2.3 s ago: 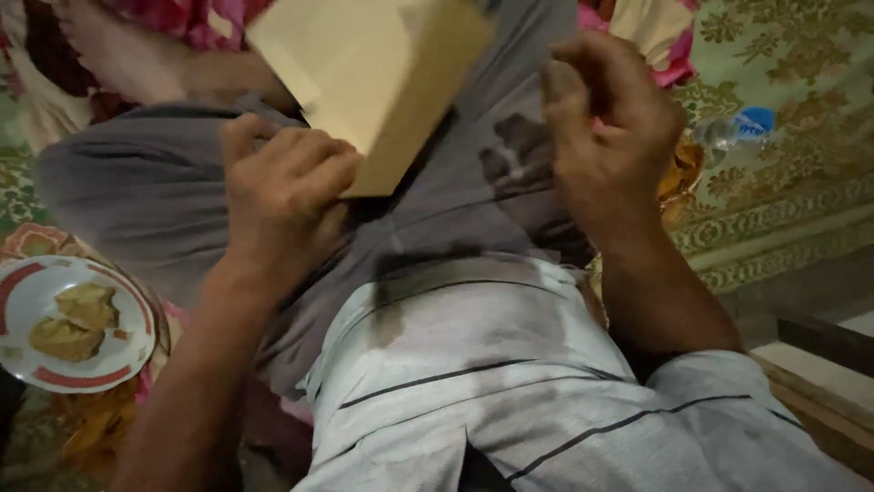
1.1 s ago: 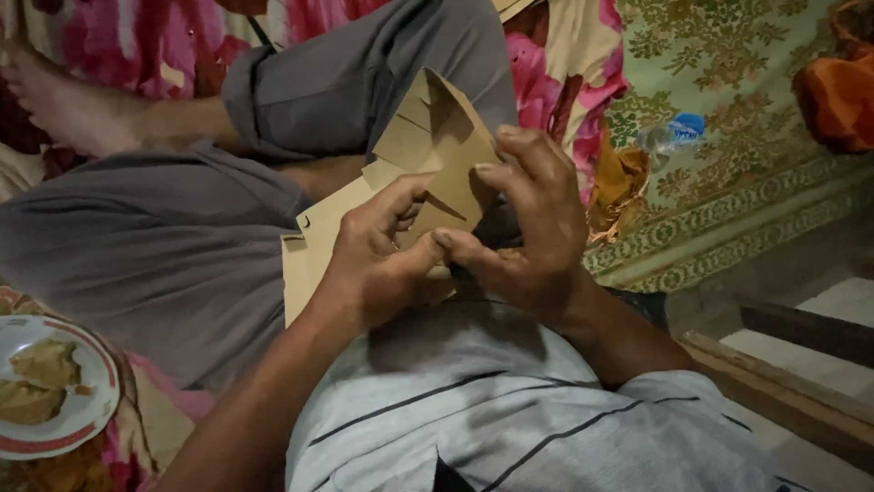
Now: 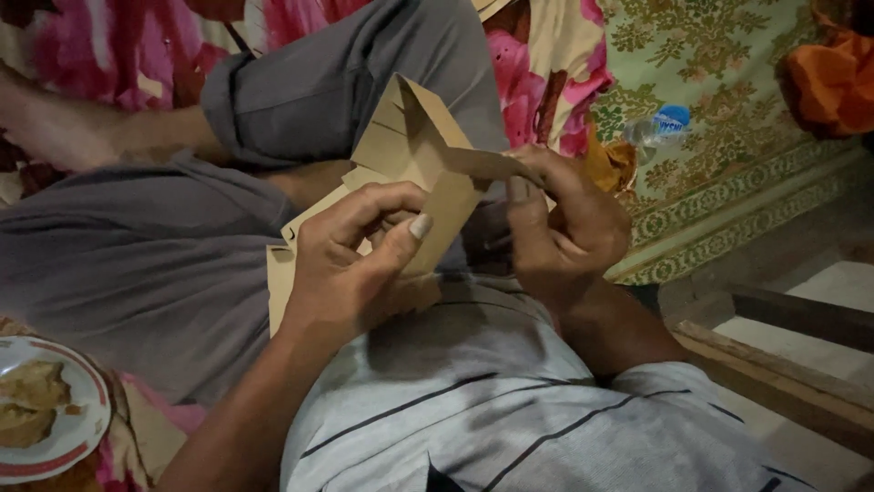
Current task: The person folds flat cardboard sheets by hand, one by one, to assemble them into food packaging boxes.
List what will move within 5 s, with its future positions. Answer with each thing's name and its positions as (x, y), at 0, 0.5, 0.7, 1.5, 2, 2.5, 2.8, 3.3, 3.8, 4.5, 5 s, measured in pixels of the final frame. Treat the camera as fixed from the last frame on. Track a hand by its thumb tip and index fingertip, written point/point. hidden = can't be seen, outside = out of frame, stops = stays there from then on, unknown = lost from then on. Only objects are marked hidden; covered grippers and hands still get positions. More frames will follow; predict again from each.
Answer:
brown cardboard food box: (396, 184) (390, 183) (392, 183) (385, 187) (381, 195) (388, 191) (369, 198) (370, 195) (400, 168) (401, 163) (386, 159)
left hand: (421, 235)/(429, 208) (426, 226)/(435, 202) (426, 223)/(434, 201) (424, 235)/(442, 213) (437, 253)/(450, 232) (431, 248)/(439, 230) (440, 248)/(438, 235) (431, 246)/(432, 229) (387, 185)/(410, 201) (409, 204)/(416, 176) (423, 207)/(425, 162)
right hand: (528, 190)/(522, 155) (518, 188)/(525, 147) (516, 189)/(518, 150) (484, 234)/(463, 191) (463, 226)/(489, 211) (470, 154)/(481, 150) (438, 200)/(434, 183) (451, 172)/(431, 161) (441, 202)/(447, 144) (429, 233)/(459, 174) (472, 210)/(466, 182)

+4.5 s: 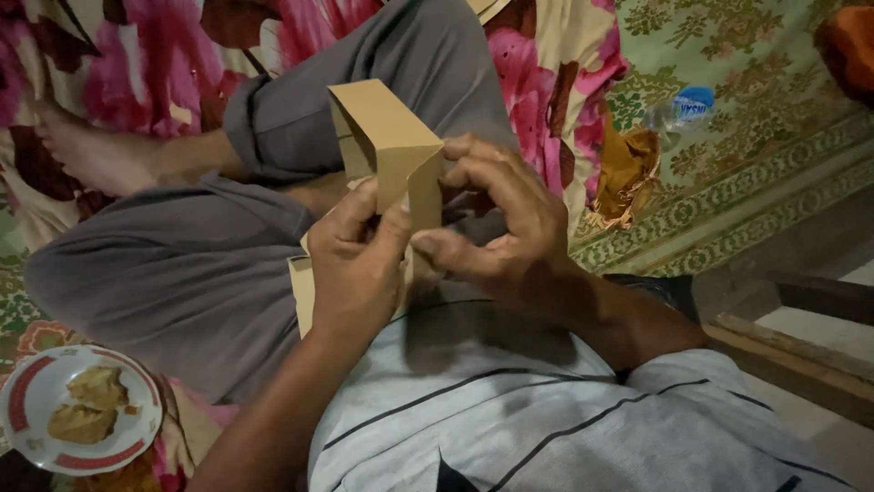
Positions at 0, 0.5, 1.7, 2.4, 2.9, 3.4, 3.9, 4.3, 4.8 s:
brown cardboard food box: (393, 171) (378, 167) (369, 173) (365, 176) (362, 177) (356, 180) (355, 179) (351, 176) (347, 181)
left hand: (404, 210)/(411, 182) (417, 213)/(417, 167) (413, 229)/(412, 210) (418, 234)/(421, 218) (414, 238)/(419, 223) (416, 238)/(420, 225) (402, 225)/(406, 207) (409, 235)/(407, 186) (416, 229)/(414, 195)
right hand: (425, 238)/(450, 178) (466, 212)/(458, 185) (456, 203)/(454, 202) (457, 211)/(456, 204) (452, 217)/(455, 216) (453, 218)/(456, 216) (455, 221)/(457, 218) (452, 217)/(454, 209) (438, 219)/(449, 212)

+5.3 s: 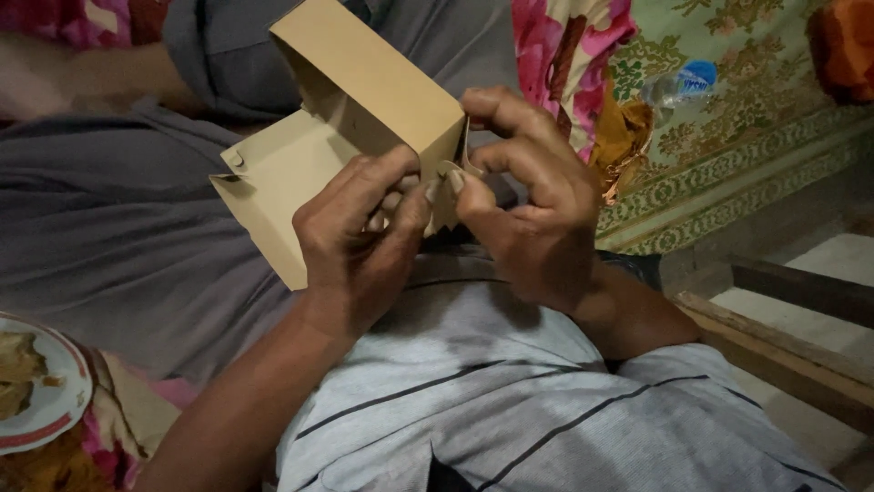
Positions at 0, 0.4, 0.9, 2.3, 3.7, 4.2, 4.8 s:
brown cardboard food box: (348, 137) (331, 141) (326, 137) (257, 104) (253, 118) (252, 120) (242, 127)
left hand: (422, 195)/(422, 164) (422, 196)/(420, 157) (408, 196)/(411, 145) (346, 124)/(349, 108) (345, 128)/(351, 117) (351, 117)/(351, 114) (341, 123)/(343, 123)
right hand: (460, 183)/(471, 181) (458, 187)/(461, 177) (466, 171)/(481, 162) (375, 97)/(389, 88) (346, 109)/(359, 105) stops

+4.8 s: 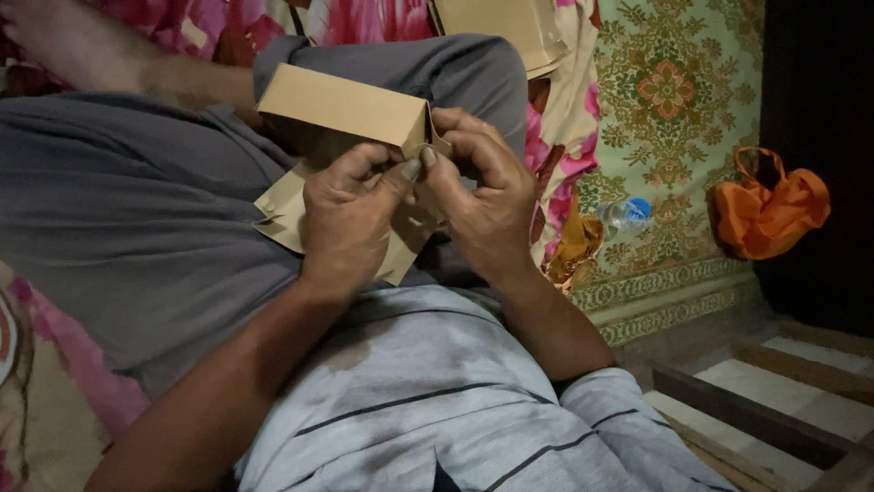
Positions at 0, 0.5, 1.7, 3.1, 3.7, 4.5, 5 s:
brown cardboard food box: (339, 141) (338, 141) (338, 145) (339, 150) (338, 150) (337, 138) (363, 145)
left hand: (417, 160)/(413, 161) (412, 160)/(406, 156) (405, 166)/(409, 166) (396, 173)/(409, 175) (396, 181)/(408, 166) (385, 171)/(397, 172) (446, 185)/(463, 171)
right hand: (429, 153)/(435, 151) (429, 152)/(433, 148) (426, 155)/(430, 142) (430, 168)/(431, 144) (431, 174)/(426, 148) (414, 181)/(432, 133) (445, 191)/(462, 121)

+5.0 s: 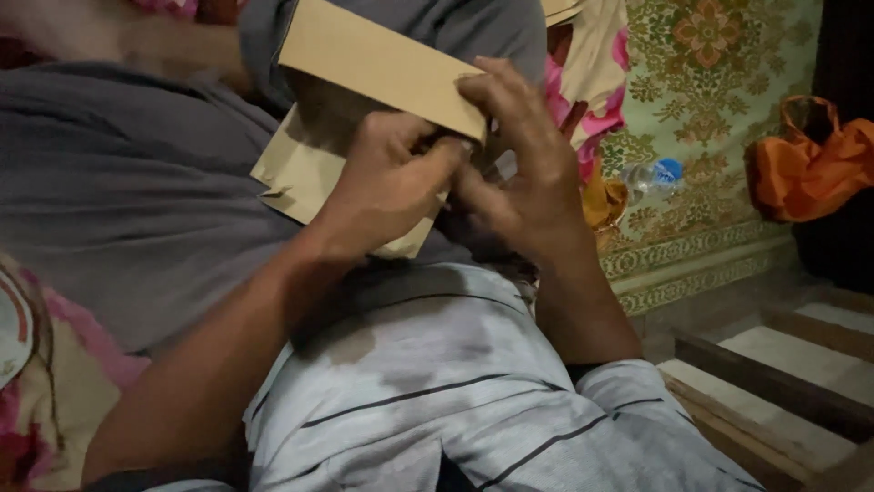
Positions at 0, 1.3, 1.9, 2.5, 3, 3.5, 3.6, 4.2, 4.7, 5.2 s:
brown cardboard food box: (358, 116) (402, 104) (390, 108) (394, 111) (405, 109) (401, 111) (402, 111) (394, 114) (399, 116) (411, 106)
left hand: (452, 158)/(471, 141) (503, 116)/(510, 124) (507, 111)/(512, 110) (495, 116)/(495, 122) (439, 164)/(444, 163) (361, 178)/(359, 179) (343, 176)/(343, 174) (320, 156)/(320, 161) (310, 143)/(310, 154) (269, 105)/(251, 67)
right hand: (451, 164)/(467, 84) (543, 136)/(536, 103) (540, 125)/(536, 118) (538, 107)/(544, 104) (527, 94)/(532, 85) (517, 91)/(524, 92) (521, 87)/(524, 88) (503, 163)/(514, 139) (484, 127)/(481, 144) (488, 141)/(493, 137)

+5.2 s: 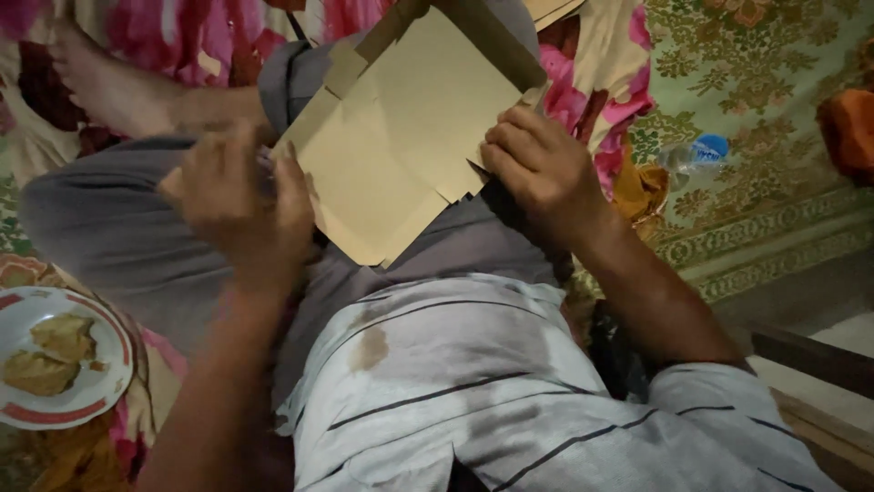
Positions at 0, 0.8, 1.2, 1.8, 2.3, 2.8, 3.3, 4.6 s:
brown cardboard food box: (403, 130) (428, 49) (399, 99) (350, 137) (329, 142) (349, 181) (365, 198) (390, 192)
left hand: (282, 152)/(260, 124) (227, 62)/(255, 83) (270, 170)/(337, 170) (291, 216)/(294, 204) (320, 258)/(300, 226) (321, 255)/(327, 248) (344, 270)/(344, 246) (372, 285)/(365, 265)
right hand: (482, 150)/(485, 145) (584, 19)/(569, 27) (529, 62)/(481, 90) (432, 12)/(454, 2) (428, 236)/(418, 211) (394, 221)/(369, 187) (388, 216)/(374, 197) (448, 182)/(443, 174)

